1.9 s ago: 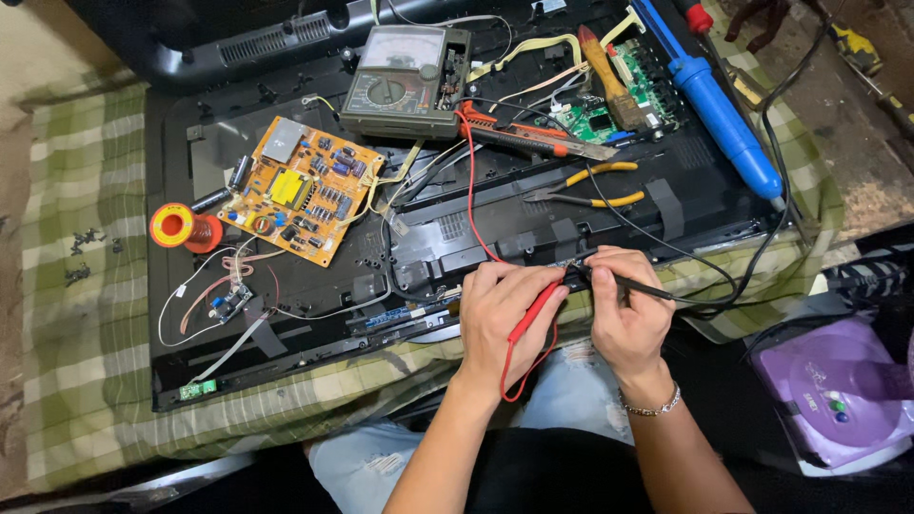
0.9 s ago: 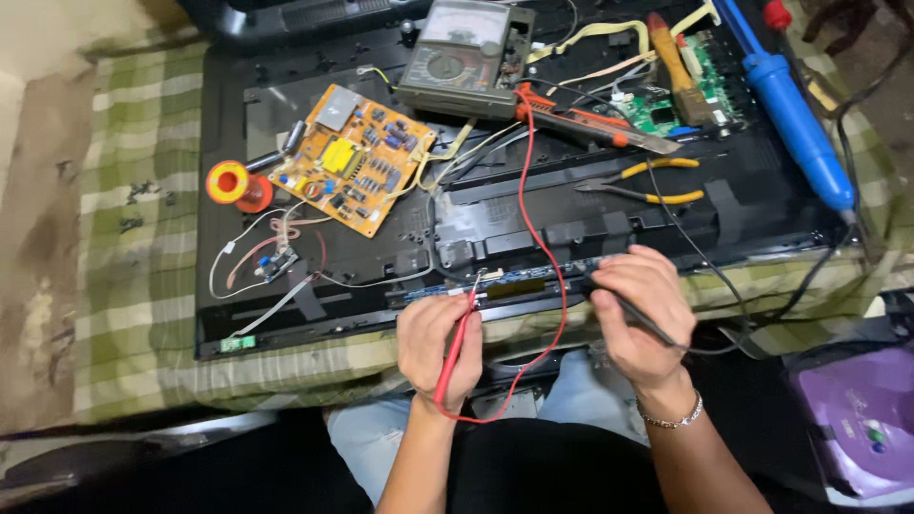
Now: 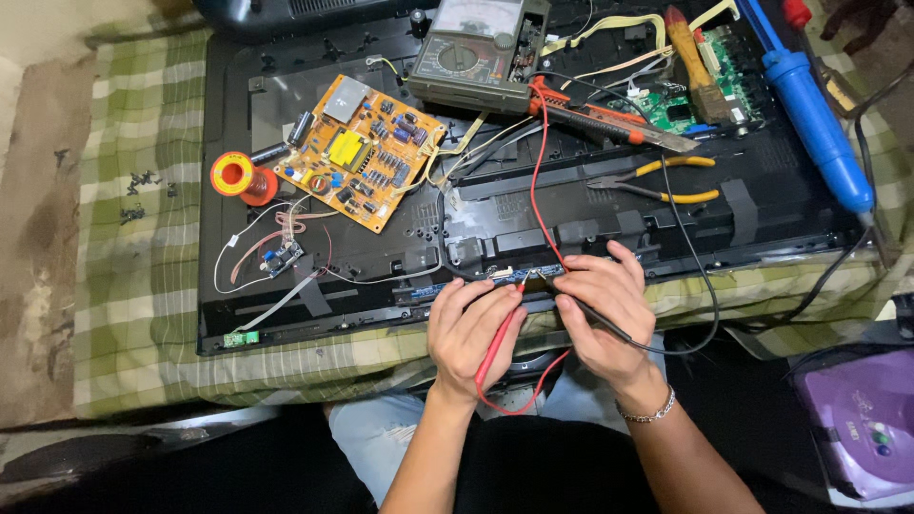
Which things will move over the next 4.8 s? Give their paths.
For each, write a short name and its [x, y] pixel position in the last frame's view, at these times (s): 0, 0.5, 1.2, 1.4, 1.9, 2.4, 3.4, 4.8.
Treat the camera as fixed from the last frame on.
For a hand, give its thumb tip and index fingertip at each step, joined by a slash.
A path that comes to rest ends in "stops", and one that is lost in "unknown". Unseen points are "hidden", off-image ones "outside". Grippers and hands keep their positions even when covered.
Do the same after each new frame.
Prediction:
red multimeter probe: [496, 341] [503, 343] [490, 348] [485, 345] [484, 348] [488, 350] [472, 356] [471, 355]
black multimeter probe: [594, 314] [598, 310] [591, 310] [564, 321] [556, 317] [558, 320] [537, 322] [543, 328]
left hand: [524, 305]/[520, 297] [528, 310]/[529, 301] [511, 315]/[509, 306] [502, 314]/[499, 306] [496, 314]/[493, 306] [496, 314]/[493, 305] [476, 320]/[472, 312] [478, 319]/[475, 311]
right hand: [557, 291]/[554, 286] [559, 287]/[558, 282] [557, 295]/[557, 283] [528, 303]/[528, 297] [524, 304]/[523, 296] [521, 302]/[518, 297] [497, 304]/[498, 299] [501, 303]/[502, 299]

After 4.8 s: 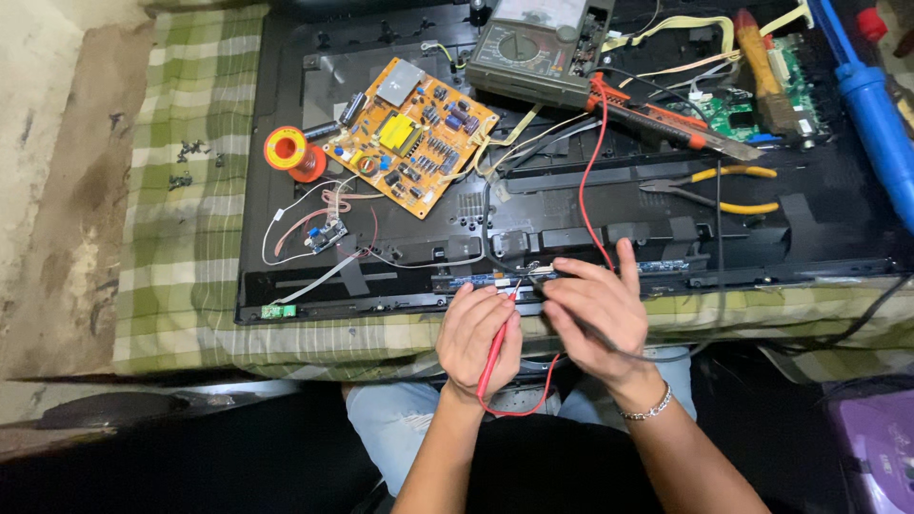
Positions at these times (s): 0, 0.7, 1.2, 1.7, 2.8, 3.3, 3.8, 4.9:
red multimeter probe: [496, 350] [485, 350] [485, 350] [486, 348] [546, 362] stops
black multimeter probe: [586, 327] [630, 323] [648, 323] [690, 334] hidden hidden hidden hidden
orange power circuit board with green underside: [411, 137] [411, 137] [411, 137] [411, 137] [411, 137] [416, 127] [400, 101] [411, 115]
left hand: [518, 312]/[516, 304] [520, 310]/[518, 302] [521, 309]/[517, 304] [523, 311]/[518, 304] [415, 203]/[381, 151] [438, 197]/[415, 176] [407, 167]/[417, 138] [389, 89]/[336, 79]
right hand: [544, 298]/[545, 295] [594, 295]/[593, 293] [607, 292]/[607, 290] [644, 313]/[629, 311] [703, 331]/[701, 297] [690, 335]/[691, 304] [805, 304]/[810, 285] [711, 294]/[707, 277]

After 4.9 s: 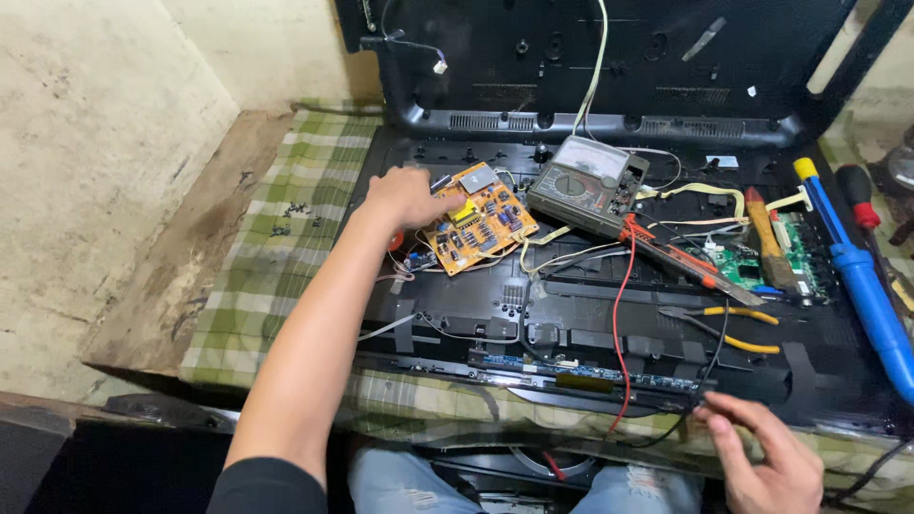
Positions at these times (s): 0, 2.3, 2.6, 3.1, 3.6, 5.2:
orange power circuit board with green underside: [476, 217] [526, 308] stops
small blue circuit module with white wires: [420, 260] [419, 295] [415, 299] [415, 300] [416, 300] hidden
orange-handled soldering iron: hidden hidden [746, 347] [622, 388] [609, 388] hidden
left hand: [466, 197]/[425, 181] [461, 332]/[457, 329] [452, 330]/[452, 330] [448, 331]/[448, 331] [447, 331]/[447, 331] [265, 267]/[218, 246]

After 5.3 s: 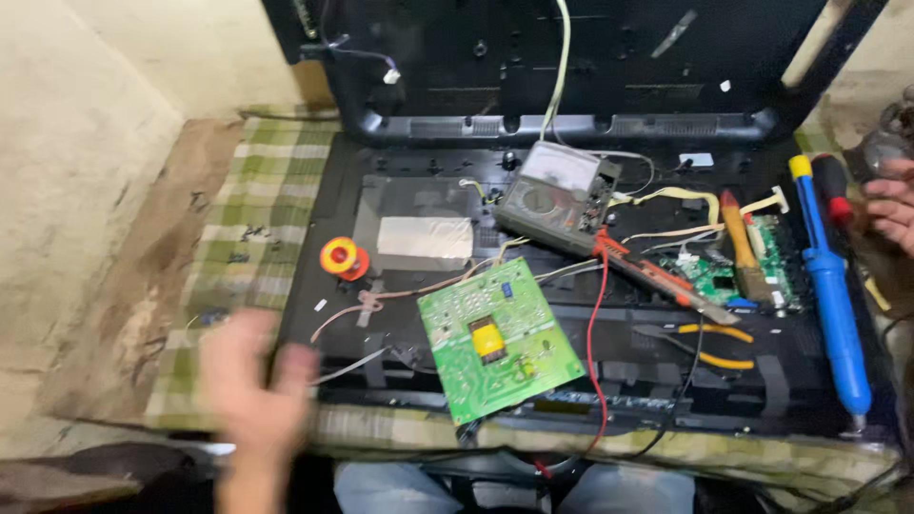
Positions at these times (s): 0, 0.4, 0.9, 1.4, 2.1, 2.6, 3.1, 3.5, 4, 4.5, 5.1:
orange power circuit board with green underside: [498, 340] [501, 338] [493, 319] [444, 206] [438, 216] [443, 223] [437, 213] [443, 204] [427, 262] [431, 279] [430, 275]
gray analog multimeter: [558, 197] [558, 197] [551, 183] [767, 251] [699, 297] [632, 263] [612, 255] [608, 255] stops
orange solder spool: [344, 258] [344, 258] [344, 258] [344, 258] [344, 258] [344, 258] [344, 258] [344, 258] [344, 258] [344, 258] [266, 249]
left hand: [298, 346]/[271, 320] [481, 443]/[457, 392] [469, 389]/[447, 352] [386, 147]/[376, 167] [394, 190]/[376, 178] [388, 202]/[379, 194] [368, 183]/[364, 176] [383, 175]/[372, 163] [355, 276]/[342, 277] [352, 301]/[343, 304] [280, 253]/[247, 238]
right hand: [885, 206]/[892, 169] [581, 296]/[585, 245] [572, 232]/[581, 197] [811, 365]/[868, 326] [741, 381]/[778, 351] [662, 332]/[676, 310] [656, 321]/[658, 288] [652, 321]/[654, 282] [644, 324]/[657, 282] [636, 324]/[656, 283] [634, 322]/[657, 283]

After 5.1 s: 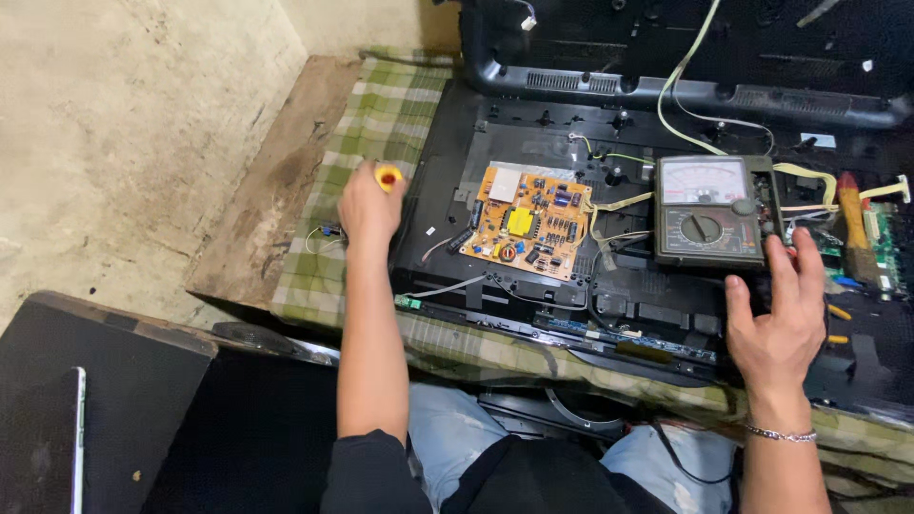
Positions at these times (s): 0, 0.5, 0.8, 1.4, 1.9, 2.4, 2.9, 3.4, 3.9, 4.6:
orange power circuit board with green underside: [528, 220] [529, 224] [529, 224] [530, 225] [526, 215] [529, 168] [534, 158] [570, 141] [557, 136] [526, 189]
left hand: [402, 181]/[374, 164] [461, 243]/[459, 235] [461, 243]/[459, 236] [465, 240]/[463, 229] [464, 219]/[456, 218] [474, 140]/[469, 134] [473, 136]/[461, 117] [527, 105]/[522, 81] [509, 85]/[501, 62] [459, 174]/[446, 162]
right hand: [738, 277]/[771, 241] [739, 278]/[769, 242] [737, 277]/[767, 242] [737, 278]/[766, 243] [655, 254]/[665, 217] [576, 206]/[581, 160] [584, 201]/[598, 151] [600, 190]/[615, 172] [628, 174]/[612, 169] [610, 188]/[614, 166]

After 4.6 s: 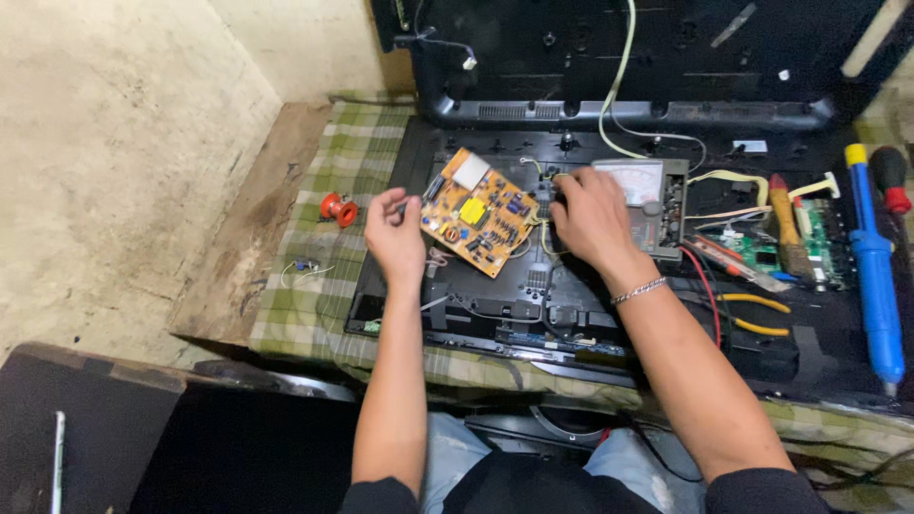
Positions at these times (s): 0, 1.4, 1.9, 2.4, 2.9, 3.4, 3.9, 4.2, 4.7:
orange power circuit board with green underside: [478, 211] [468, 220] [468, 220] [479, 227] [478, 222] [489, 196] stops
gray analog multimeter: [640, 206] outside outside hidden hidden hidden hidden hidden hidden
left hand: [415, 201]/[401, 192] [578, 194]/[572, 197] [550, 183]/[547, 189] [443, 224]/[424, 210] [429, 208]/[427, 201] [448, 166]/[450, 158] [403, 179]/[412, 161] [410, 183]/[412, 170] [418, 189]/[419, 171]
right hand: [555, 205]/[557, 184] outside outside [907, 257]/[897, 294] [744, 298]/[772, 273] [744, 300]/[768, 276] [745, 298]/[767, 274] [752, 302]/[770, 276] [745, 295]/[749, 292]

